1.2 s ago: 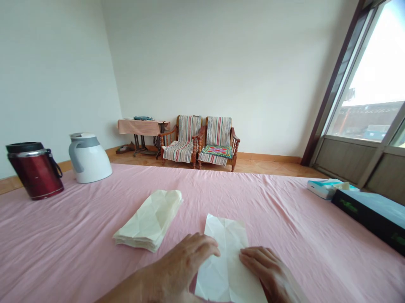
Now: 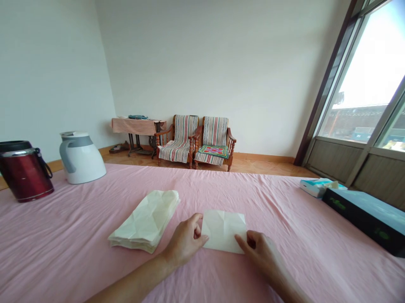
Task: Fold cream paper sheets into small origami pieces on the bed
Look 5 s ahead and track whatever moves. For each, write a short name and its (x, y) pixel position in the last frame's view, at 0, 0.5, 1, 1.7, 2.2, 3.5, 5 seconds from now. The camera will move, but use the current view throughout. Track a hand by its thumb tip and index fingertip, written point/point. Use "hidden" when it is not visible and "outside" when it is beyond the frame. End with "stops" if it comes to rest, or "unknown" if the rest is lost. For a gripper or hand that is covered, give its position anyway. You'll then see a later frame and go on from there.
cream paper sheet: (224, 231) (223, 233) (222, 233) (223, 234) (222, 230) (222, 246) (219, 235)
left hand: (205, 238)/(208, 222) (205, 240)/(211, 222) (216, 240)/(225, 239) (219, 252)/(220, 241) (217, 241)/(216, 250) (211, 244)/(212, 253) (204, 244)/(214, 230)
right hand: (238, 235)/(249, 253) (240, 238)/(246, 247) (232, 249)/(224, 230) (228, 252)/(234, 227) (233, 247)/(226, 237) (239, 253)/(228, 249) (230, 237)/(238, 247)

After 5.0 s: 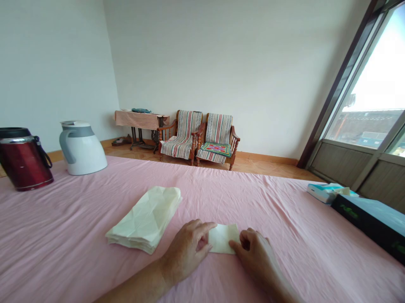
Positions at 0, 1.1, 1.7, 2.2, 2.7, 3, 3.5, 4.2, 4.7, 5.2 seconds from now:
left hand: (207, 247)/(217, 233) (210, 248)/(217, 246) (212, 248)/(218, 241) (210, 249)/(217, 240) (211, 251)/(218, 242) (210, 251)/(217, 244) (209, 252)/(217, 242) (208, 251)/(216, 242) (213, 258)/(217, 236) (211, 255)/(216, 227)
right hand: (234, 240)/(242, 251) (241, 237)/(239, 238) (220, 267)/(212, 248) (225, 266)/(221, 254) (242, 246)/(242, 245) (219, 261)/(217, 233) (226, 254)/(232, 232) (228, 263)/(224, 251) (234, 257)/(226, 244) (240, 251)/(234, 253)

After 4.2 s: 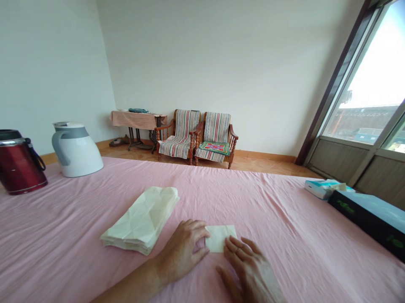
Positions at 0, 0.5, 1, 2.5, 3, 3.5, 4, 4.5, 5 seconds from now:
left hand: (205, 251)/(213, 241) (210, 257)/(213, 235) (207, 254)/(213, 226) (217, 260)/(220, 256) (216, 259)/(220, 255) (212, 254)/(215, 257) (209, 247)/(215, 247) (214, 251)/(221, 257) (214, 252)/(222, 256)
right hand: (225, 262)/(220, 250) (231, 256)/(222, 243) (237, 249)/(231, 252) (245, 250)/(233, 248) (235, 259)/(227, 257) (232, 255)/(233, 264) (234, 243)/(239, 260) (234, 246)/(239, 258) (238, 247)/(241, 259)

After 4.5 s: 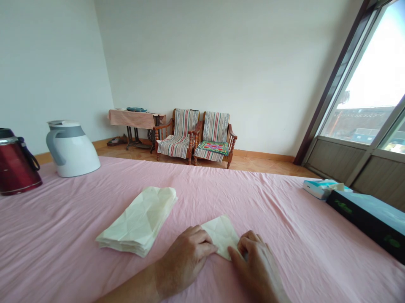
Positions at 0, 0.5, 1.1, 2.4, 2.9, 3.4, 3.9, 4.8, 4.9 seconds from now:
left hand: (213, 253)/(220, 259) (212, 254)/(221, 257) (208, 255)/(217, 254) (209, 255)/(214, 253) (215, 253)/(221, 257) (214, 253)/(222, 257) (216, 254)/(224, 256) (225, 269)/(230, 263) (224, 267)/(230, 264)
right hand: (233, 248)/(238, 259) (237, 249)/(240, 261) (231, 255)/(231, 263) (234, 244)/(236, 257) (235, 244)/(237, 254) (237, 244)/(239, 254) (235, 243)/(238, 253) (238, 234)/(241, 239) (237, 233)/(239, 239)

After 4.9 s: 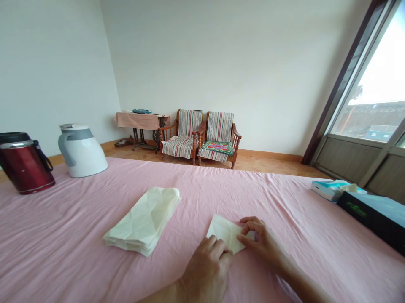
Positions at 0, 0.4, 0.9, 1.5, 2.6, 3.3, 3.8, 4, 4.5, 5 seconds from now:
left hand: (228, 269)/(235, 265) (229, 268)/(236, 268) (229, 265)/(235, 269) (233, 265)/(238, 267) (235, 264)/(242, 265) (233, 267)/(236, 271) (233, 267)/(237, 272) (232, 268)/(235, 276) (211, 251)/(227, 253) (221, 260)/(220, 266)
right hand: (241, 234)/(243, 240) (240, 233)/(242, 241) (240, 235)/(241, 241) (240, 235)/(241, 239) (249, 265)/(233, 253) (249, 261)/(242, 251) (246, 266)/(232, 257) (248, 264)/(235, 253) (249, 260)/(239, 252) (241, 260)/(233, 253)

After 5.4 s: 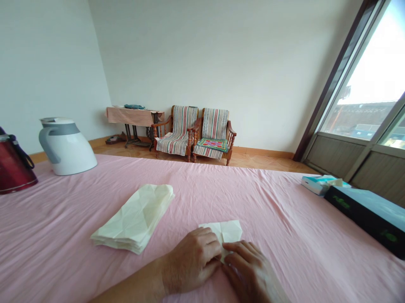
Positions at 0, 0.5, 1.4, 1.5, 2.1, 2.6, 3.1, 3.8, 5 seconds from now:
left hand: (220, 261)/(218, 267) (212, 248)/(208, 249) (213, 245)/(209, 243) (213, 245)/(210, 243) (214, 241)/(211, 241) (214, 239)/(211, 241) (223, 249)/(223, 257) (223, 259)/(233, 267) (220, 259)/(232, 260)
right hand: (229, 259)/(222, 265) (230, 261)/(226, 270) (243, 268)/(231, 269) (244, 268)/(229, 265) (242, 273)/(223, 265) (240, 273)/(225, 270) (246, 276)/(225, 264) (248, 276)/(229, 266) (244, 280)/(227, 282)

